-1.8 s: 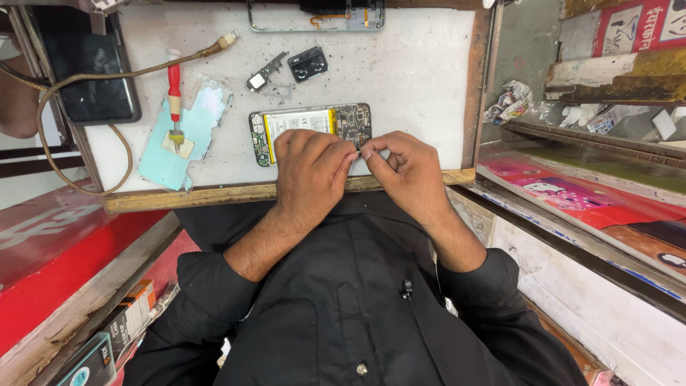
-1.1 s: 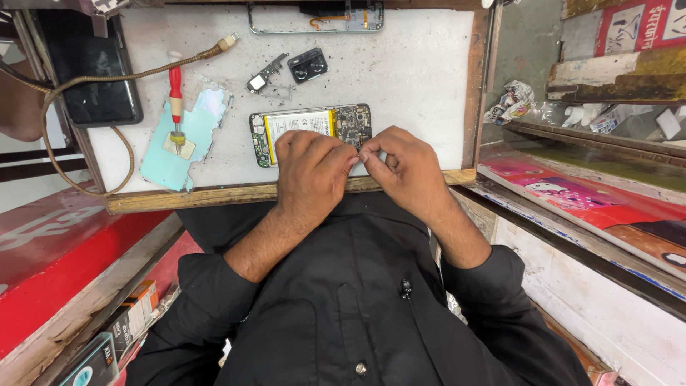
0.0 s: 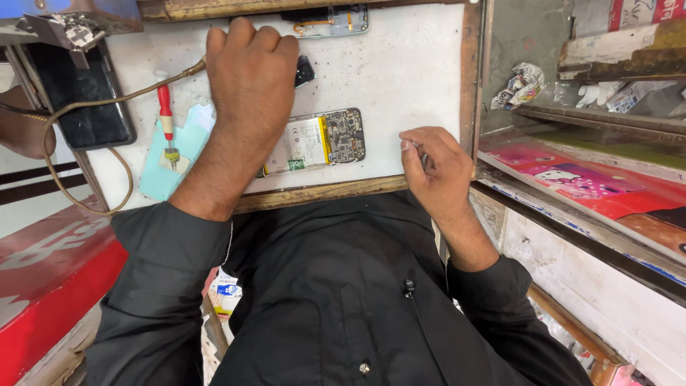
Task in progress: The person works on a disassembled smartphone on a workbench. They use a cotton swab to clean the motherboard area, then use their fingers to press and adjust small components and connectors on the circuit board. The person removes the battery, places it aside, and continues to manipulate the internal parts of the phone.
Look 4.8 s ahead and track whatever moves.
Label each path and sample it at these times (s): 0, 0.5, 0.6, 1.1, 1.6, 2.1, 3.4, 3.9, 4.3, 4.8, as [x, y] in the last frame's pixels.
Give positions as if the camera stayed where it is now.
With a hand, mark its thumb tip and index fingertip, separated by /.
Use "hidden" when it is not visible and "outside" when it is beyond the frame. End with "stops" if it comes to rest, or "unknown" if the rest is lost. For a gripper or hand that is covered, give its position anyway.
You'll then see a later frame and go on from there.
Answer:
left hand: [279, 57]/[284, 52] [292, 56]/[285, 52] [296, 57]/[290, 48] [291, 58]/[289, 50] [294, 54]/[295, 47] [334, 148]/[337, 147] [348, 172]/[350, 159] [363, 212]/[351, 209] [334, 186]/[336, 163] [346, 193]/[345, 160]
right hand: [407, 142]/[406, 134] [367, 164]/[362, 122] [364, 166]/[353, 114] [364, 158]/[360, 100] [379, 142]/[373, 109] [355, 158]/[350, 141] [364, 159]/[355, 156] [415, 123]/[414, 118] [387, 166]/[378, 151] [386, 168]/[372, 153]

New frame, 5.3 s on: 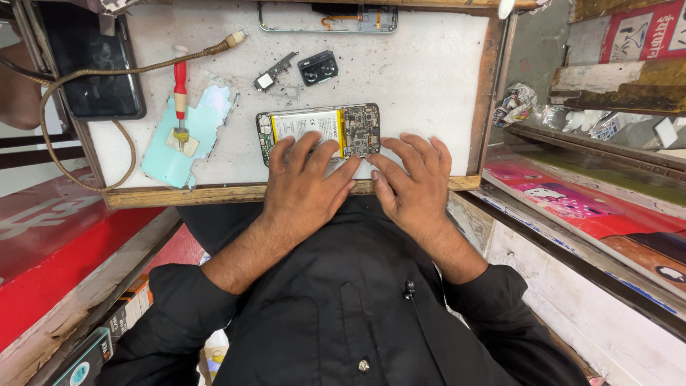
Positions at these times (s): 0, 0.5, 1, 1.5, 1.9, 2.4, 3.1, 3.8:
opened smartphone chassis: [318, 133] [318, 133] [318, 133] [318, 133] [318, 133] [318, 133] [319, 134] [373, 133]
white and yellow phone battery: [308, 129] [308, 129] [308, 129] [308, 129] [308, 129] [308, 129] [308, 129] [363, 136]
red screwdriver: [180, 89] [180, 89] [180, 89] [180, 89] [180, 89] [184, 87] [234, 122] [241, 118]
phone motherboard: [360, 130] [360, 130] [360, 130] [360, 130] [360, 130] [360, 130] [360, 130] [413, 126]
left hand: [350, 185]/[355, 158] [356, 174]/[358, 153] [352, 173]/[356, 153] [329, 177]/[332, 160] [219, 162]/[217, 147] [195, 121]/[173, 86] [243, 141]/[228, 113] [234, 144]/[237, 111]
right hand: [376, 172]/[372, 157] [375, 172]/[376, 154] [372, 172]/[371, 153] [386, 172]/[381, 156] [371, 239]/[359, 226] [383, 189]/[386, 174] [360, 167]/[358, 111] [414, 118]/[399, 82]

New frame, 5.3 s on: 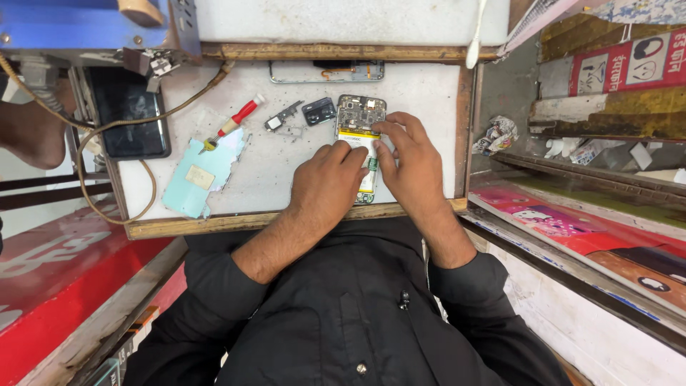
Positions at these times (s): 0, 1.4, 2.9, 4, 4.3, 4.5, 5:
white and yellow phone battery: [356, 161] [221, 167] [229, 172] stops
left hand: [365, 175]/[363, 153] [245, 187]/[237, 186] [374, 205]/[352, 151] [362, 183]/[355, 147] [365, 136]/[364, 125] stops
right hand: [377, 143]/[376, 125] [393, 164]/[386, 153] [379, 184]/[376, 163] [377, 184]/[375, 163] [377, 184]/[374, 163] [375, 184]/[372, 164] [376, 183]/[374, 156]

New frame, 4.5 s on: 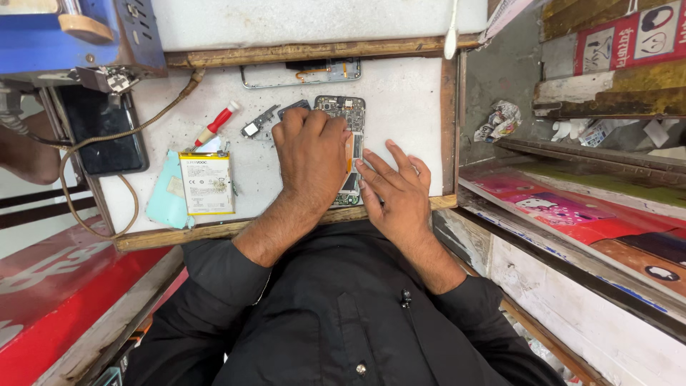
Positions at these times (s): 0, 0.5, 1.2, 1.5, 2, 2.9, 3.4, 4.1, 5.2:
white toothbrush: [452, 30] [452, 30] [452, 30] [452, 30] [452, 30] [452, 30] [452, 30] [448, 10] [347, 138]
left hand: [349, 135]/[343, 124] [348, 139]/[346, 123] [342, 150]/[341, 139] [338, 169]/[341, 145] [325, 139]/[332, 126] [331, 183]/[332, 168] [287, 172]/[284, 150] [439, 54]/[445, 43] [334, 149]/[337, 132]
right hand: [362, 183]/[358, 163] [362, 182]/[358, 155] [362, 153]/[356, 130] [354, 147]/[358, 132] [350, 148]/[356, 134] [344, 177]/[330, 144] [332, 189]/[321, 152] [336, 187]/[332, 162] [338, 189]/[335, 170]

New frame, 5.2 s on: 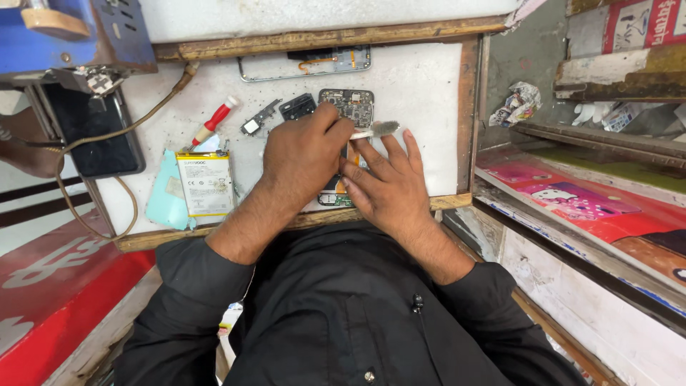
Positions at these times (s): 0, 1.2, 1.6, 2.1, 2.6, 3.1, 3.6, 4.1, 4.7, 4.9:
white toothbrush: [357, 134] hidden outside stops
right hand: [348, 185]/[344, 165] [350, 183]/[337, 158] [350, 183]/[336, 158] [348, 182]/[335, 157] [348, 180]/[336, 156] [348, 181]/[336, 157] [349, 178]/[338, 154] [351, 175]/[339, 153] [345, 160]/[352, 118] [343, 156]/[349, 115]

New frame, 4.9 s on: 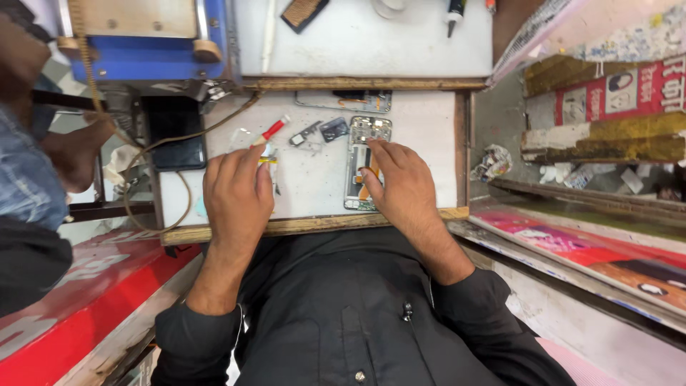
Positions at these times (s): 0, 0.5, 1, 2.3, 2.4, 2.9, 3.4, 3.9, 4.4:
phone motherboard: [371, 130] [371, 130] [371, 130] [371, 130] [371, 130] [371, 130] [371, 130] [381, 140] [382, 139]
left hand: [267, 169]/[262, 147] [271, 193]/[260, 175] [270, 193]/[260, 175] [265, 189]/[258, 172] [264, 188]/[257, 171] [268, 191]/[258, 172] [384, 211]/[376, 166] [348, 209]/[361, 182] [346, 206]/[356, 180]
right hand: [365, 174]/[372, 142] [367, 169]/[370, 140] [387, 168]/[372, 140] [375, 141]/[376, 120] [374, 140]/[375, 122] [373, 140]/[374, 124] [381, 140]/[381, 125] [390, 174]/[386, 158] [381, 178]/[379, 156]

